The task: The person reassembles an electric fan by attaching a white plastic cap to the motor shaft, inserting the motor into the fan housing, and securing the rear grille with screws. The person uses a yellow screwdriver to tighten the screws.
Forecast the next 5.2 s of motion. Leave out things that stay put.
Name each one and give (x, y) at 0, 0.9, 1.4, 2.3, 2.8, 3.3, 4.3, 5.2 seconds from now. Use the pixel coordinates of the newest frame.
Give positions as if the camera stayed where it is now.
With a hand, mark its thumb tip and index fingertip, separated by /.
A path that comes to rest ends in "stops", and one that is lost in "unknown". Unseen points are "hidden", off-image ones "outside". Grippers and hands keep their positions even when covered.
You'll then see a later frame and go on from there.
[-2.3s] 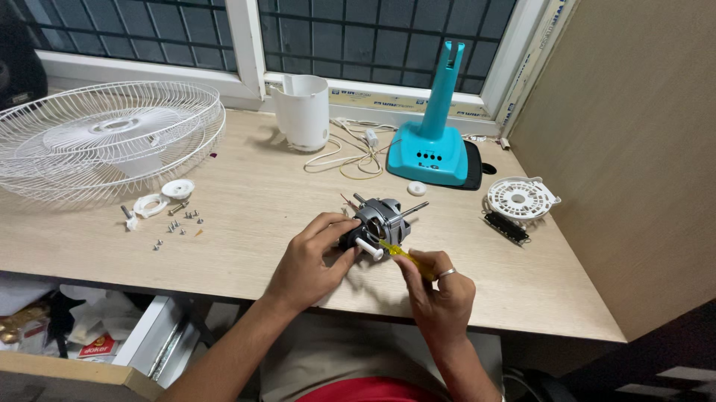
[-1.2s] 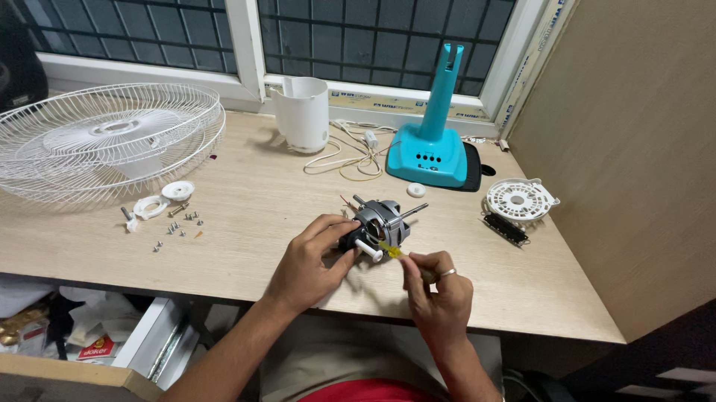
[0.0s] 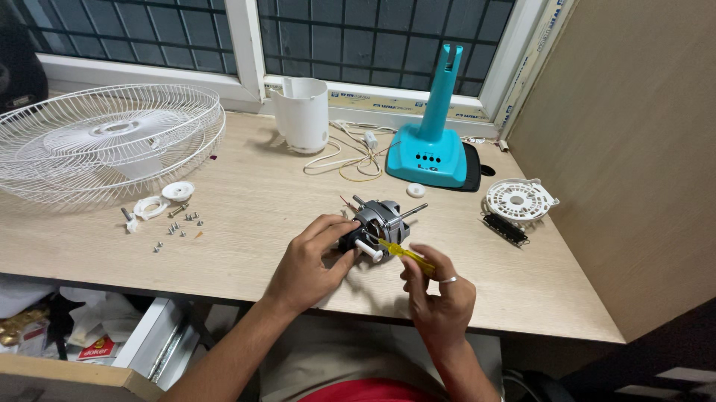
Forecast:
right hand: (406, 259)/(413, 245) (413, 264)/(414, 242) (409, 260)/(417, 246) (415, 259)/(423, 243) (432, 254)/(426, 229) (434, 262)/(417, 258) (431, 253)/(424, 242) (406, 256)/(406, 250)

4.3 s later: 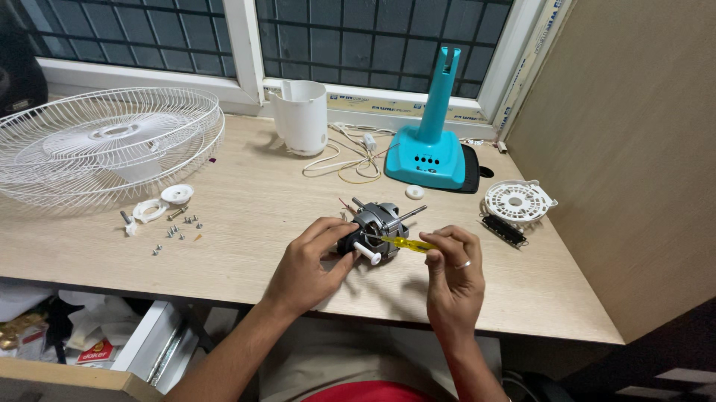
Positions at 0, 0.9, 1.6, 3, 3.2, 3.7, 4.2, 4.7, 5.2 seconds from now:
yellow screwdriver: (405, 242) (397, 253) (397, 255) (438, 266) (439, 306) (429, 274) (432, 274) (428, 273) (440, 269)
left hand: (355, 256)/(356, 227) (356, 254)/(357, 226) (355, 256)/(356, 227) (353, 258)/(357, 228) (353, 258)/(359, 230) (363, 265)/(366, 236) (362, 263)/(364, 235) (367, 268)/(361, 232) (357, 265)/(365, 246)
right hand: (430, 254)/(423, 243) (405, 257)/(405, 251) (400, 259)/(401, 256) (481, 250)/(452, 261) (482, 235)/(454, 251) (392, 262)/(394, 257) (396, 262)/(397, 262) (390, 266)/(394, 258) (408, 251)/(411, 245)

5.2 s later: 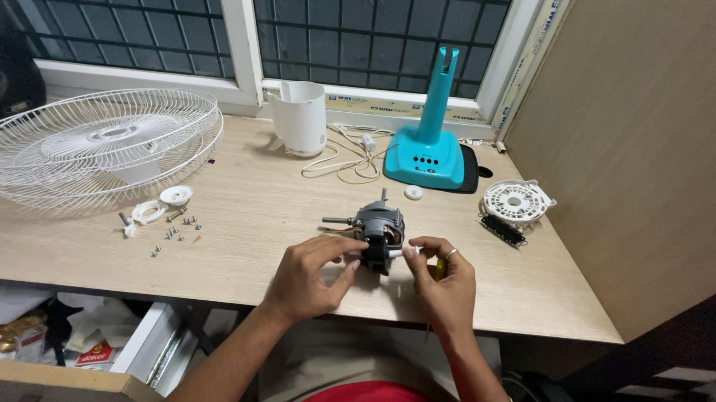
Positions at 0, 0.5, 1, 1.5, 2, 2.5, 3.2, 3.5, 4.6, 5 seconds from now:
grey fan motor with black gearbox: (378, 231) (379, 230) (381, 231) (382, 228) (385, 225) (370, 220) (367, 215) stops
left hand: (356, 266)/(364, 247) (363, 262)/(362, 251) (373, 267)/(371, 251) (338, 250)/(351, 237) (369, 265)/(361, 251) (352, 256)/(351, 248) (357, 244)/(344, 224) (357, 243)/(343, 226) (351, 246)/(341, 231) (333, 234)/(318, 224)
right hand: (407, 252)/(410, 246) (413, 251)/(415, 247) (403, 258)/(426, 228) (401, 260)/(406, 245) (434, 247)/(435, 237) (418, 252)/(417, 234) (408, 262)/(414, 232) (408, 260)/(415, 232) (418, 265)/(422, 235) (405, 257)/(407, 244)

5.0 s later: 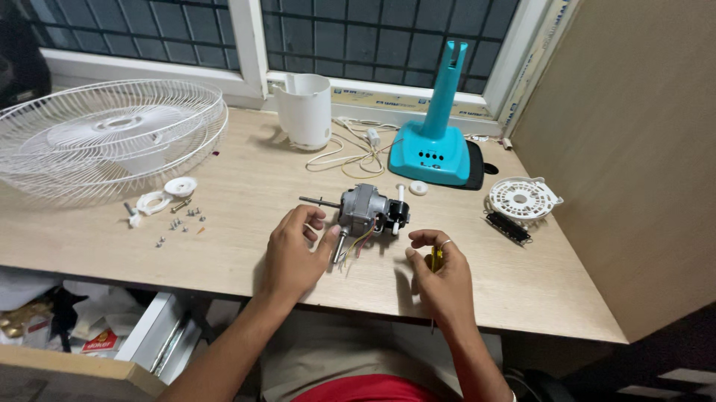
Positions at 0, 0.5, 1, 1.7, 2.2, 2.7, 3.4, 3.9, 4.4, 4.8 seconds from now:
grey fan motor with black gearbox: (368, 209) (368, 209) (378, 212) (375, 213) (371, 207) (355, 181) (361, 204) stops
yellow screwdriver: (435, 260) (489, 248) hidden hidden hidden (435, 185) (424, 190) (418, 193) stops
small round white plastic cap: (417, 188) (417, 188) (417, 188) (423, 189) (422, 191) (416, 165) (399, 175) (393, 178) stops
left hand: (337, 228)/(322, 218) (376, 238)/(370, 226) (390, 215)/(386, 201) (384, 257)/(386, 198) (380, 238)/(375, 194) (373, 194)/(351, 173) (375, 195)/(362, 197) stops
right hand: (409, 253)/(411, 240) (460, 239)/(460, 239) (442, 184)/(442, 177) (410, 197)/(426, 188) (410, 200)/(425, 189) (404, 179)/(413, 156) (388, 195)/(393, 162) (386, 198)/(388, 166) (384, 198)/(385, 168) (383, 222)/(390, 155)

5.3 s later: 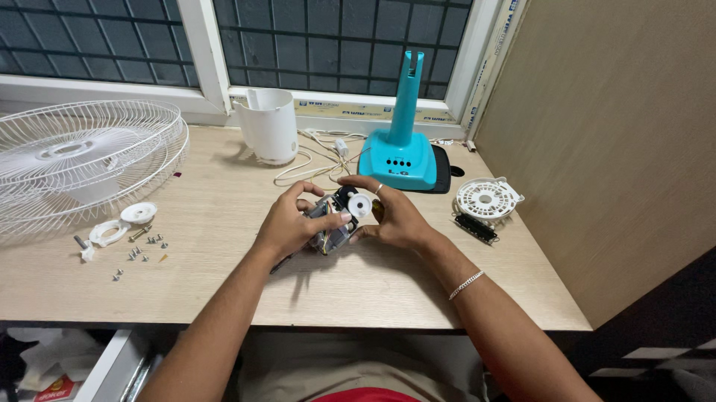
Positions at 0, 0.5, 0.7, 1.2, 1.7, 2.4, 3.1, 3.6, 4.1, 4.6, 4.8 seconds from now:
grey fan motor with black gearbox: (332, 221) (332, 224) (330, 222) (323, 216) (316, 211) (316, 211) (316, 211) (316, 211) (316, 211) (321, 216) (319, 215)
yellow screwdriver: (378, 210) (377, 208) (376, 208) (369, 209) (393, 191) (312, 247) (322, 253) (379, 241) hidden hidden hidden
small metal screw: (164, 245) (164, 245) (164, 245) (164, 245) (164, 245) hidden hidden hidden (381, 175) (350, 191) (349, 195)
left hand: (343, 222)/(325, 198) (345, 219)/(316, 197) (339, 213)/(317, 201) (300, 198)/(305, 199) (292, 179)/(281, 186) (173, 241)/(153, 237) (253, 225)/(238, 209) (332, 217)/(319, 207) (344, 209)/(288, 166) (344, 246)/(301, 179) (339, 242)/(310, 195)
right hand: (350, 244)/(340, 181) (350, 238)/(344, 188) (347, 240)/(343, 187) (336, 240)/(340, 184) (366, 181)/(371, 155) (275, 249)/(277, 244) (285, 261)/(288, 239) (342, 233)/(336, 219) (386, 178)/(382, 168) (360, 196)/(351, 189) (358, 197)/(347, 191)

